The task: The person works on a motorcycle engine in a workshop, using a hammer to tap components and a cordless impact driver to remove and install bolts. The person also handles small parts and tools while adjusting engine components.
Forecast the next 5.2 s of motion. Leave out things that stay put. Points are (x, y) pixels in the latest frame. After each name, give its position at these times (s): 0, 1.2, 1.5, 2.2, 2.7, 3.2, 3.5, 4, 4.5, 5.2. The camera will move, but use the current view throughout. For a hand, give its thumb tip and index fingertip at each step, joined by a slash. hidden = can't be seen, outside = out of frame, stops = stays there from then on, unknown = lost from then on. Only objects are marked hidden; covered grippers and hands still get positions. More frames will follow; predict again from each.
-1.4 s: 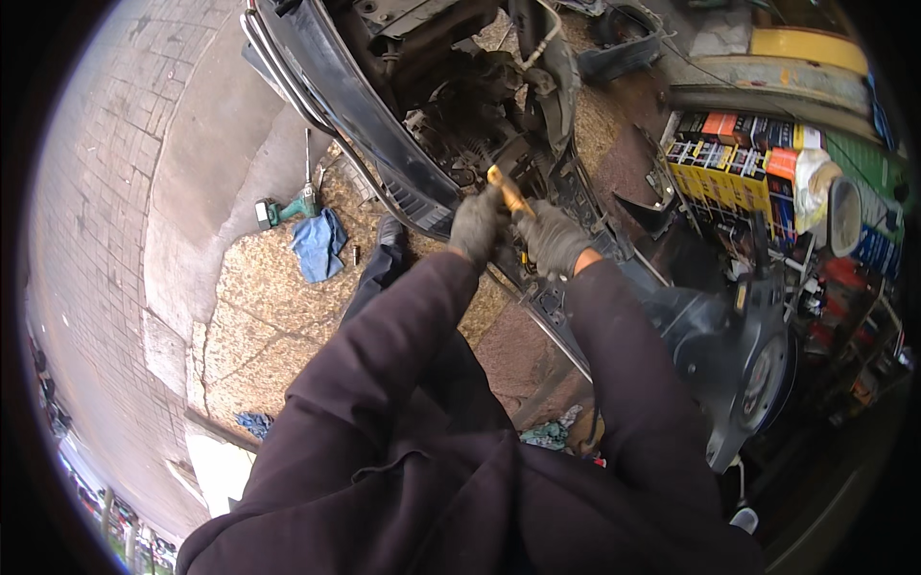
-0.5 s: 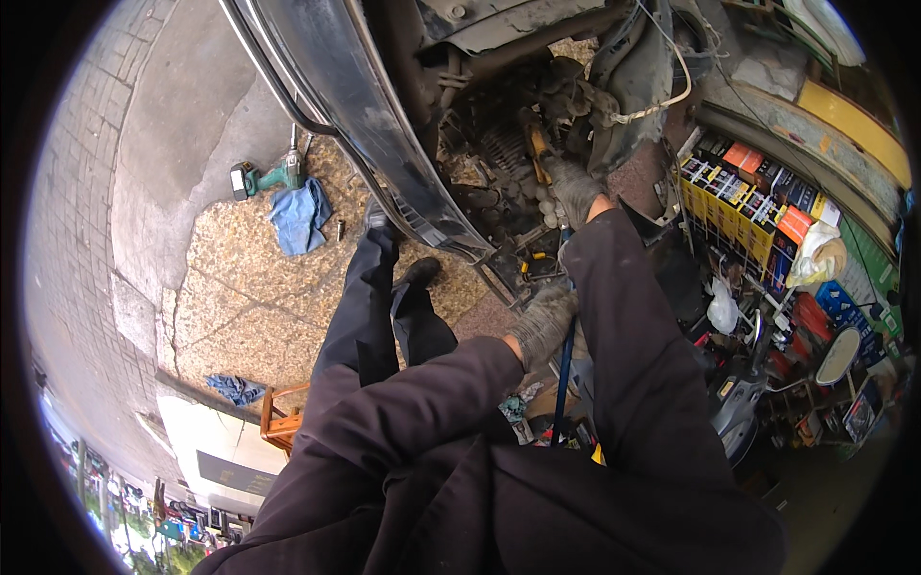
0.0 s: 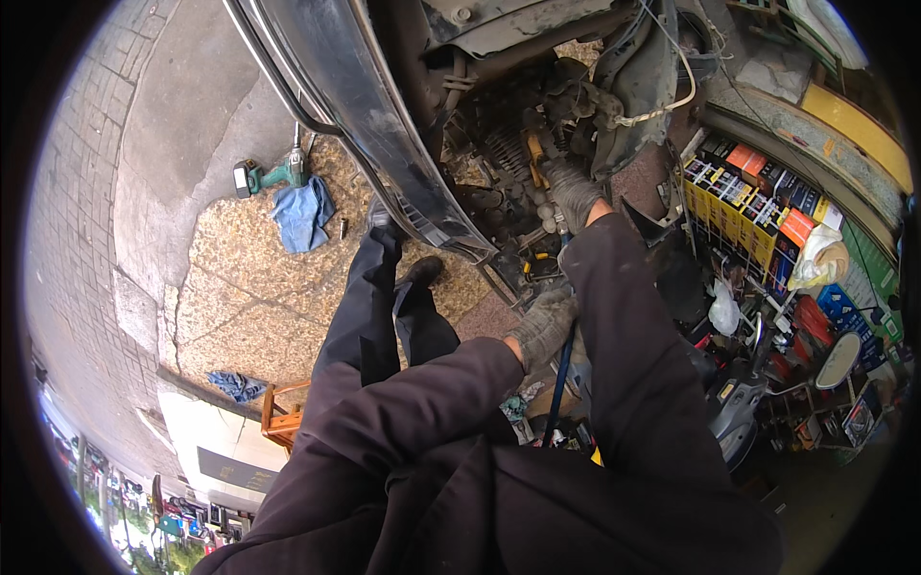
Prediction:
yellow air blow gun: (537, 154) (513, 166) (515, 166) (538, 151) (558, 153) (576, 164) (578, 151) (571, 156) (523, 178) (511, 173)
blue air hose: (563, 369) (550, 375) (550, 374) (557, 372) (562, 385) (567, 388) (574, 364) (568, 357) (562, 385) (567, 377)
left hand: (579, 300)/(587, 298) (561, 314)/(568, 307) (561, 319)/(570, 314) (568, 299)/(578, 299) (584, 313)/(594, 319) (587, 321)/(593, 328) (588, 292)/(594, 297) (585, 297)/(588, 291) (580, 320)/(587, 322) (577, 307)/(591, 309)
right hand: (542, 156)/(537, 174) (518, 175)/(516, 194) (521, 175)/(519, 197) (540, 158)/(537, 180) (563, 165)/(558, 177) (584, 174)/(575, 190) (587, 160)/(579, 172) (580, 161)/(572, 173) (533, 197)/(529, 209) (520, 193)/(523, 211)

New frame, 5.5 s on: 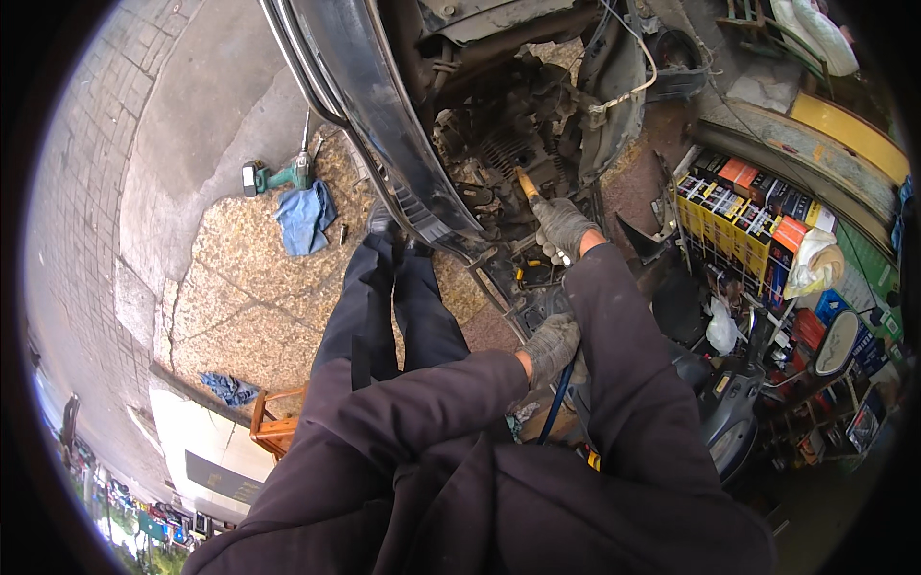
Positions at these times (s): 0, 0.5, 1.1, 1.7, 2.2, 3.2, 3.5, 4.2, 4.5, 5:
yellow air blow gun: (528, 187) (554, 197) (549, 216) (573, 193) (559, 178) (512, 167) (508, 165) (528, 150) (528, 151) (555, 176)
blue air hose: (561, 391) (565, 402) (564, 411) (566, 400) (571, 379) (553, 370) (550, 369) (551, 363) (542, 368) (540, 378)
left hand: (578, 319)/(590, 325) (591, 341)/(599, 345) (579, 362)/(585, 368) (590, 339)/(596, 341) (593, 313)/(601, 319) (564, 299)/(576, 296) (559, 298)/(572, 296) (563, 291)/(576, 290) (557, 283)/(566, 282) (561, 317)/(568, 321)
right hand: (533, 204)/(535, 217) (559, 210)/(556, 229) (553, 229)/(555, 246) (580, 202)/(573, 229) (566, 186)/(562, 203) (522, 182)/(520, 198) (516, 181)/(516, 201) (533, 166)/(529, 182) (526, 167)/(522, 188) (556, 190)/(549, 208)

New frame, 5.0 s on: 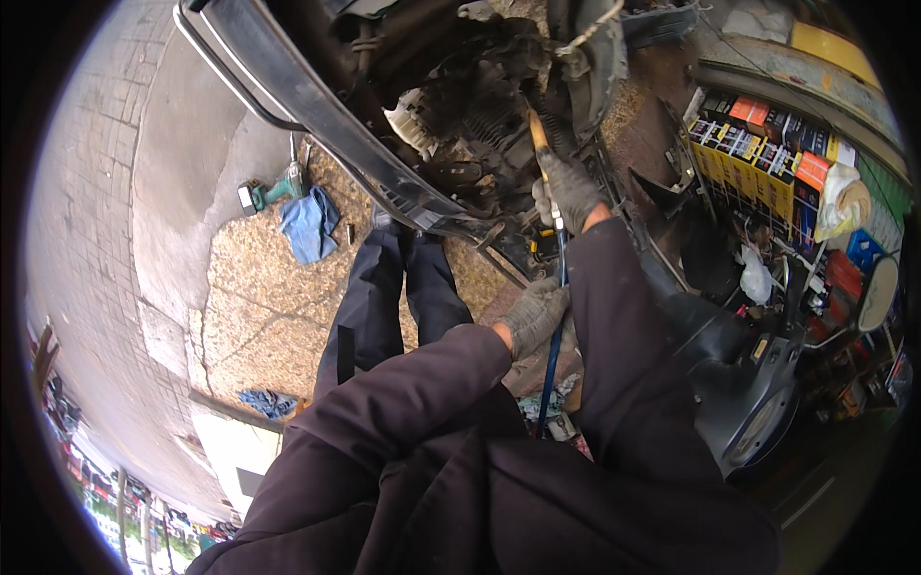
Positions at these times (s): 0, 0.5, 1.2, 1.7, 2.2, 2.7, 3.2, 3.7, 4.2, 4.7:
yellow air blow gun: (538, 137) (568, 145) (551, 295) (514, 450) (526, 458) (525, 505) hidden hidden hidden hidden
blue air hose: (553, 362) (567, 363) (558, 507) (548, 569) (487, 521) (454, 368) stops
left hand: (568, 292)/(578, 295) (587, 294)/(592, 293) (552, 305)/(536, 298) (551, 413)/(543, 408) (551, 454)/(554, 452) (537, 502)/(539, 498) (541, 449)/(535, 449) (500, 462)/(493, 453) (441, 413)/(433, 404) (340, 402)/(337, 398)
right hand: (542, 152)/(538, 173) (570, 159)/(561, 180) (550, 322)/(554, 295) (507, 480)/(505, 455) (485, 499)/(489, 484) (507, 517)/(513, 505) (508, 551)/(507, 552) (518, 491)/(517, 489) (524, 469)/(524, 474) (523, 393)/(522, 386)

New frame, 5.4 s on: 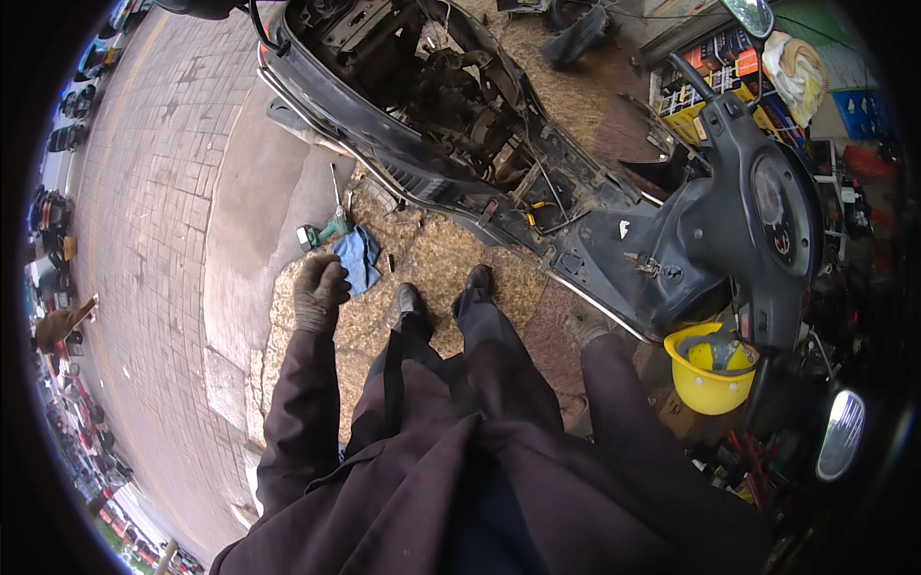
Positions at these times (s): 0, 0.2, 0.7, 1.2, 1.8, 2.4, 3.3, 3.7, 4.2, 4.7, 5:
left hand: (337, 264)/(338, 259) (362, 287)/(364, 282) (366, 260)/(369, 259) (407, 278)/(408, 279) (474, 137)/(464, 138) (469, 134)/(460, 135) (466, 152)/(453, 144) (466, 143)/(453, 141) (467, 135)/(455, 141) (491, 113)/(483, 106) (489, 112)/(477, 111)
right hand: (569, 316)/(566, 312) (554, 354)/(552, 351) (533, 358)/(534, 355) (538, 305)/(535, 304) (538, 260)/(535, 262) (525, 268)/(520, 270) (477, 176)/(486, 159) (487, 165)/(489, 160) (491, 120)/(489, 117) (489, 125)/(481, 118) (487, 127)/(481, 122)

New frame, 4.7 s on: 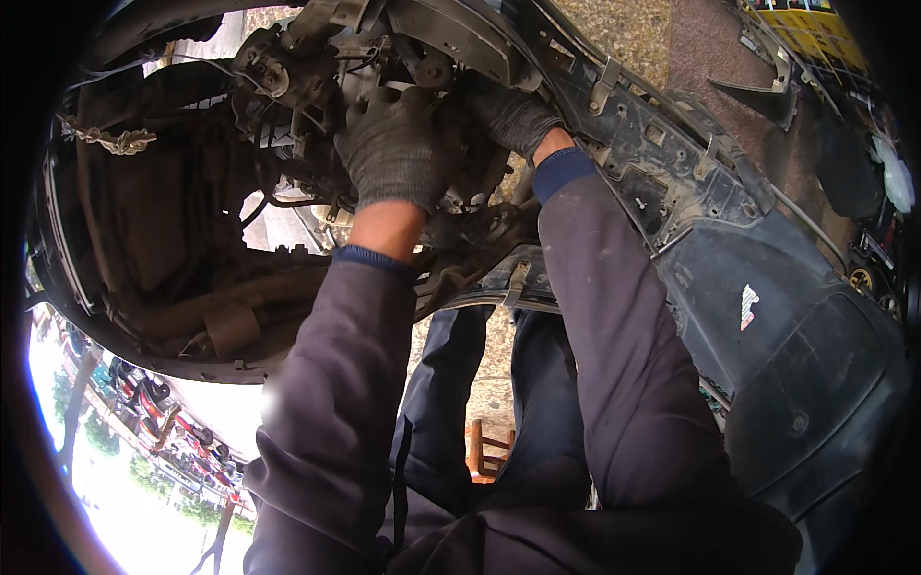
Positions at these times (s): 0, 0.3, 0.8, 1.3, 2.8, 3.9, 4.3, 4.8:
grey rubber gasket loop: hidden hidden hidden hidden hidden (434, 155) (449, 139) (483, 146)
left hand: (452, 117)/(428, 98) (451, 101)/(426, 100) (443, 95)/(426, 96) (446, 99)/(429, 100) (449, 115)/(413, 84) (436, 182)/(414, 168) (451, 168)/(430, 158) (464, 181)/(461, 171)
right hand: (468, 108)/(448, 96) (468, 106)/(455, 96) (462, 106)/(446, 96) (460, 113)/(450, 91) (450, 112)/(433, 99) (445, 127)/(424, 115) (465, 114)/(450, 90) (499, 140)/(491, 112)

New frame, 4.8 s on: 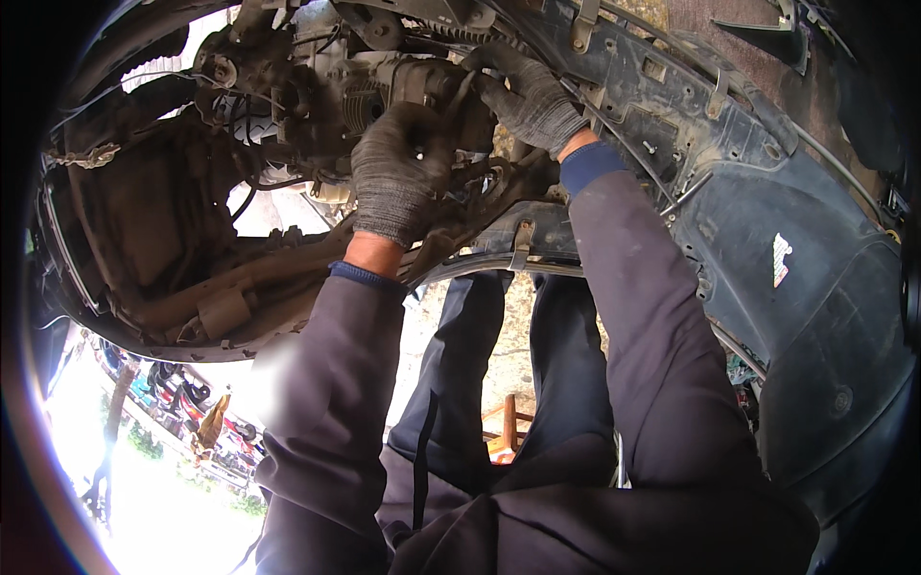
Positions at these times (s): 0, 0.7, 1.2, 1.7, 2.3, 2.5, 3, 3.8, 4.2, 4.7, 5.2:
grey rubber gasket loop: (460, 101) (488, 120) (462, 130) (454, 143) (520, 161) (512, 192) (507, 153) (586, 230) (737, 172) (702, 135) (702, 135)
left hand: (439, 137)/(435, 127) (454, 189)/(445, 165) (443, 205)/(433, 175) (445, 212)/(425, 188) (446, 196)/(436, 167) (448, 197)/(440, 166) (452, 181)/(434, 156) (465, 191)/(446, 159) (467, 188)/(443, 161) (469, 207)/(451, 166) (464, 219)/(450, 193)
right hand: (477, 91)/(464, 65) (502, 87)/(496, 71) (469, 84)/(466, 79) (477, 120)/(476, 115) (600, 142)/(596, 140) (590, 179)/(601, 166) (580, 159)/(583, 151) (665, 240)/(659, 226) (771, 229)/(765, 218) (597, 281)/(596, 270) (479, 212)/(471, 182)

